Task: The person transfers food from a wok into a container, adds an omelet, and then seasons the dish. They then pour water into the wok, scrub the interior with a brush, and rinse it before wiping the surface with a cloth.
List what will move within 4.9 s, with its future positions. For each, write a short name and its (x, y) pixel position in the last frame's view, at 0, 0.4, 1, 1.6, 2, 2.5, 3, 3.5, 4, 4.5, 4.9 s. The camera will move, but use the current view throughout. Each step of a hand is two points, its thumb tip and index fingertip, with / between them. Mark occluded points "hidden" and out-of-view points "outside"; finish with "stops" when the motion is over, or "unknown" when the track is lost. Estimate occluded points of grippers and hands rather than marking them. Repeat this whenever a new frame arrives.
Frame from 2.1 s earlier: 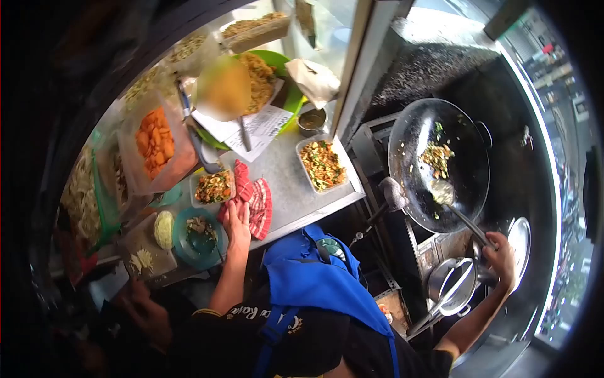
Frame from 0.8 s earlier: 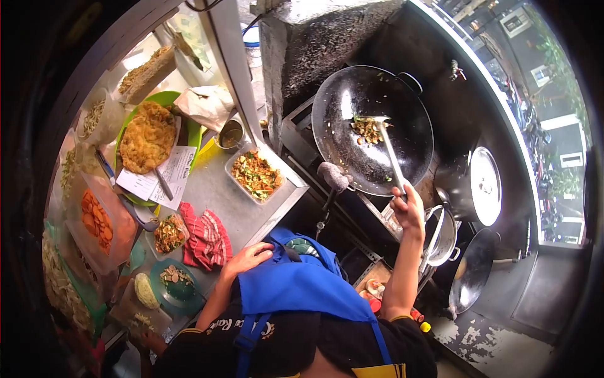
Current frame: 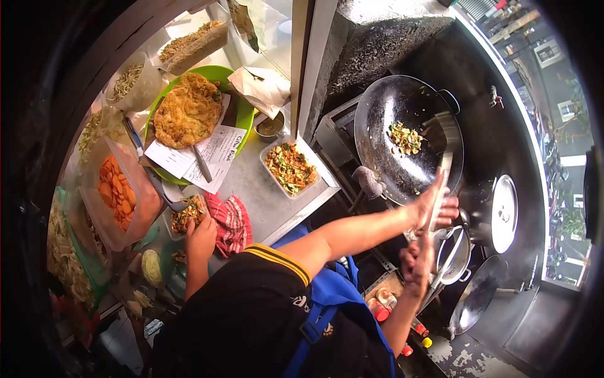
long metal wok spatula: (444, 180) (459, 175) (427, 188) (431, 195) (435, 202) (461, 191) (435, 192) (414, 232) (416, 299) outside outside
left hand: (440, 170)/(448, 191) (389, 215)/(388, 218) (326, 173)/(321, 164) (328, 168)/(323, 162) (422, 121)/(427, 110) (390, 183)/(394, 190) (434, 175)/(439, 197) (398, 266)/(401, 255) (350, 316)/(363, 308) (339, 371)/(337, 367) outside
right hand: (430, 233)/(419, 235) (444, 233)/(432, 229) (422, 237)/(413, 233) (421, 243)/(413, 238) (423, 248)/(414, 244) (441, 248)/(431, 239) (417, 238)/(407, 241) (384, 269)/(377, 259) (352, 341)/(358, 332) (295, 375)/(297, 373) outside

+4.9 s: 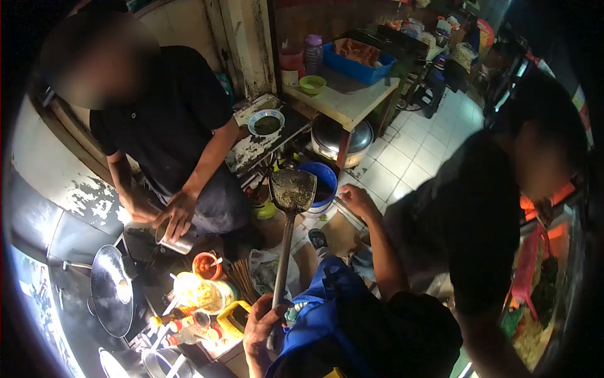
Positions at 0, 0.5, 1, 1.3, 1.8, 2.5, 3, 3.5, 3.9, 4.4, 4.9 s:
long metal wok spatula: (286, 246) (295, 117) (281, 96) (281, 86) (290, 77) (290, 73) (289, 71) stops
left hand: (285, 309)/(286, 301) (300, 145)/(298, 148) (289, 111)/(285, 117) (288, 98)/(285, 104) (295, 86)/(293, 91) (294, 80)/(293, 85) (293, 77)/(292, 83) stops
right hand: (340, 195)/(342, 192) (316, 66)/(316, 64) (282, 53)/(284, 52) (291, 47)/(293, 47) (298, 45)/(298, 43) (301, 45)/(302, 44) (296, 52)/(296, 53) (309, 44)/(307, 45) (303, 45)/(303, 45) (294, 52)/(293, 51) (307, 41)/(305, 43)

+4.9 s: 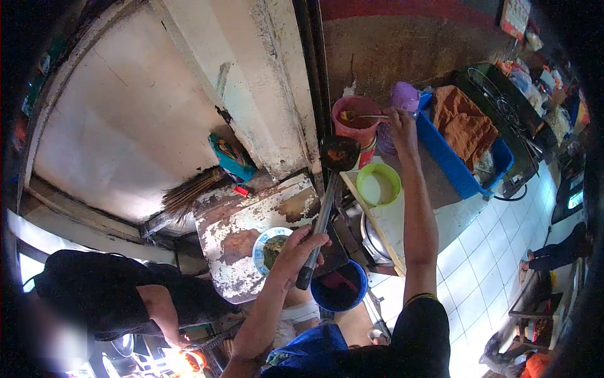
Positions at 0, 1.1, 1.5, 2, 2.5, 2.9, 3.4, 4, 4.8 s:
long metal wok spatula: (326, 205) (328, 207) (327, 209) (306, 246) (243, 374) outside outside outside outside
small metal seasoning spoon: (363, 116) (369, 119) (362, 129) hidden hidden hidden hidden hidden hidden
left hand: (326, 234)/(326, 233) (327, 235)/(328, 237) (327, 235)/(327, 238) (298, 277)/(301, 275) outside outside outside outside outside
right hand: (392, 111)/(386, 110) (370, 114)/(371, 115) (386, 134)/(382, 127) (375, 121)/(373, 121) (274, 155)/(276, 135) outside/(111, 366) outside outside outside

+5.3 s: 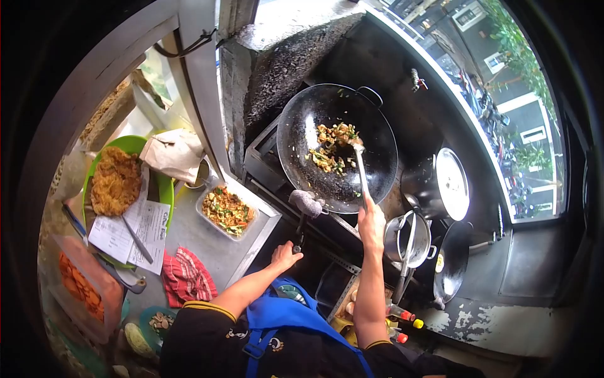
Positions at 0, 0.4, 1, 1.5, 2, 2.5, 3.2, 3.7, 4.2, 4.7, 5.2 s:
long metal wok spatula: (362, 175) (357, 194) (350, 168) (370, 185) (376, 213) (385, 181) (373, 207) (367, 209) (361, 199) (370, 202) (384, 166)
large black wok with cloth-wrapped handle: (337, 148) (337, 148) (337, 149) (333, 163) (329, 179) (336, 164) (332, 174) (337, 174) (341, 167) (337, 148) (338, 147)
left hand: (302, 255)/(292, 248) (304, 250)/(292, 247) (318, 192)/(317, 202) (312, 219)/(314, 219) (314, 240)/(313, 241) (314, 219)/(315, 222) (317, 234)/(319, 241) (323, 229)/(324, 236) (317, 212)/(315, 212) (309, 191)/(306, 190) (277, 259)/(280, 260)
right hand: (362, 209)/(365, 193) (375, 235)/(377, 217) (361, 205)/(365, 188) (381, 226)/(385, 207) (396, 253)/(398, 234) (397, 223)/(397, 210) (399, 215)/(396, 202) (395, 225)/(392, 213) (368, 245)/(362, 248) (399, 217)/(398, 207) (407, 179)/(401, 170)

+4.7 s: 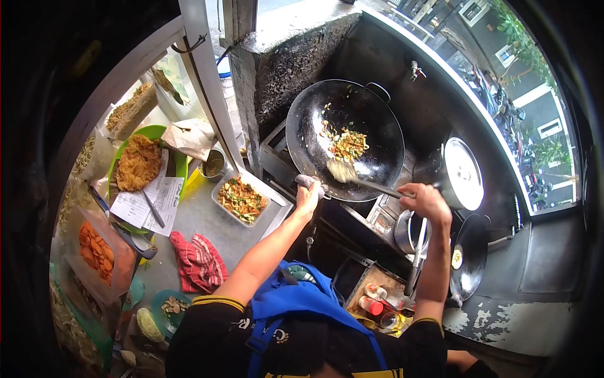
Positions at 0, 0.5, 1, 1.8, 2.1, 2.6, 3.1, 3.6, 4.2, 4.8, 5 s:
long metal wok spatula: (374, 185) (388, 153) (373, 128) (374, 135) (391, 153) (352, 155) (350, 142) (355, 161) (373, 167) (386, 171) (388, 166)
clear rectangular container of stir-fry: (241, 199) (241, 199) (241, 199) (241, 199) (241, 199) (241, 199) (241, 199) (242, 202) (271, 188) (324, 136) (326, 136)
left hand: (317, 180)/(315, 180) (286, 245)/(289, 246) (302, 244)/(296, 242) (315, 239)/(304, 245) (314, 241)/(306, 241) (310, 243)/(308, 239) (247, 234)/(249, 237) (244, 222)/(239, 223) (269, 218)/(261, 197) (334, 157)/(316, 145) (336, 156)/(320, 145)
right hand: (403, 199)/(402, 190) (411, 165)/(404, 156) (402, 141)/(395, 136) (397, 155)/(392, 148) (420, 159)/(412, 153) (373, 184)/(375, 171) (358, 172)/(361, 161) (366, 189)/(370, 177) (389, 208)/(394, 192) (414, 230)/(418, 208) (414, 231)/(420, 209)

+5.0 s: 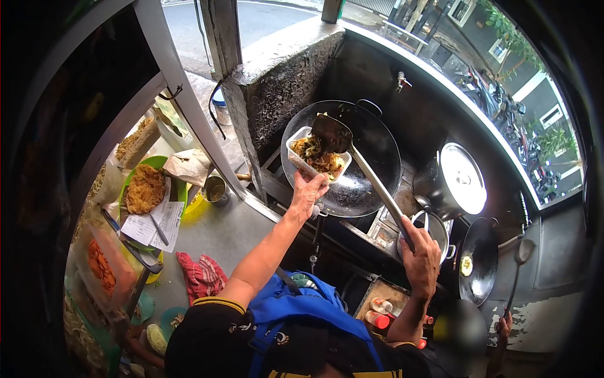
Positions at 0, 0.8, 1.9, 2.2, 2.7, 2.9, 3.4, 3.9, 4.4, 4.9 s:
long metal wok spatula: (372, 180) (351, 186) (362, 150) (356, 176) (335, 164) (338, 153) (371, 174) (370, 177) (345, 159) (361, 167)
clear rectangular container of stir-fry: (317, 157) (277, 180) (269, 207) (264, 210) (271, 203) (273, 200) (301, 158) (302, 163) (279, 187) (271, 187)
left hand: (325, 175)/(311, 166) (280, 207)/(270, 187) (270, 237)/(264, 214) (265, 239)/(258, 216) (273, 235)/(264, 212) (275, 232)/(265, 209) (305, 178)/(290, 168) (302, 183)/(295, 172) (276, 212)/(269, 196) (270, 210)/(262, 195)
right hand: (404, 241)/(407, 218) (376, 231)/(367, 213) (388, 174)/(384, 158) (381, 194)/(377, 181) (345, 193)/(348, 182) (345, 185)/(352, 173) (405, 232)/(409, 212) (396, 227)/(403, 209) (353, 184)/(358, 173) (374, 194)/(380, 181)

